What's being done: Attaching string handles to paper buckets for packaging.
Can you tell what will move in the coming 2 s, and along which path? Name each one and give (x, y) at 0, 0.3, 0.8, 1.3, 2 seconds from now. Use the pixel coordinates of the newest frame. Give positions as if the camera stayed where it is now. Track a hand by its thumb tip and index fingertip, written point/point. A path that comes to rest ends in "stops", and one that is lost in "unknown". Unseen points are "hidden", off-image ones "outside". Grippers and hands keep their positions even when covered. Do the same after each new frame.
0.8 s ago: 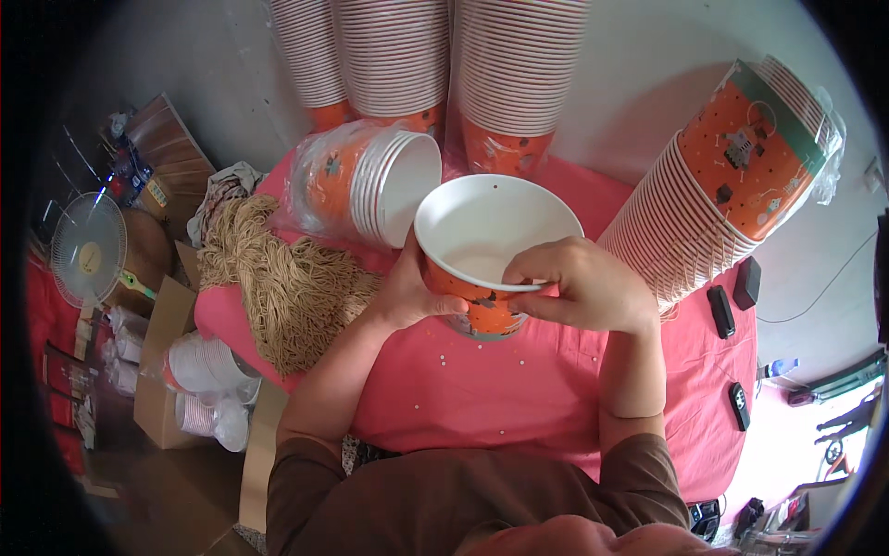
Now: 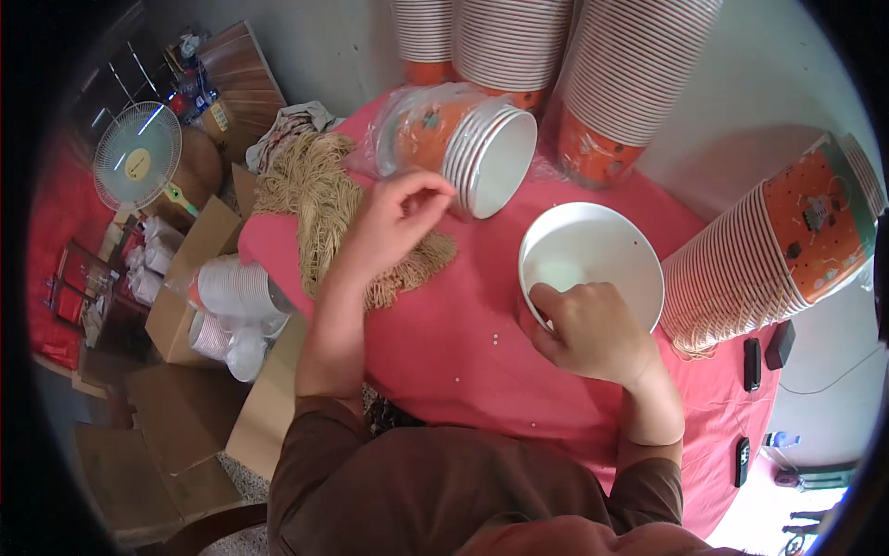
orange paper bucket with white interior: (589, 274) (588, 272) (592, 270) (593, 266) (605, 266)
tan string handle: hidden hidden hidden (492, 277) (549, 284)
left hand: (441, 204)/(446, 193) (404, 225)/(409, 215) (399, 236)/(403, 229) (470, 281)/(480, 274) (535, 291)/(539, 281)
right hand: (537, 325)/(546, 310) (536, 321)/(546, 308) (534, 325)/(554, 303) (531, 325)/(554, 303) (581, 278)/(582, 270)

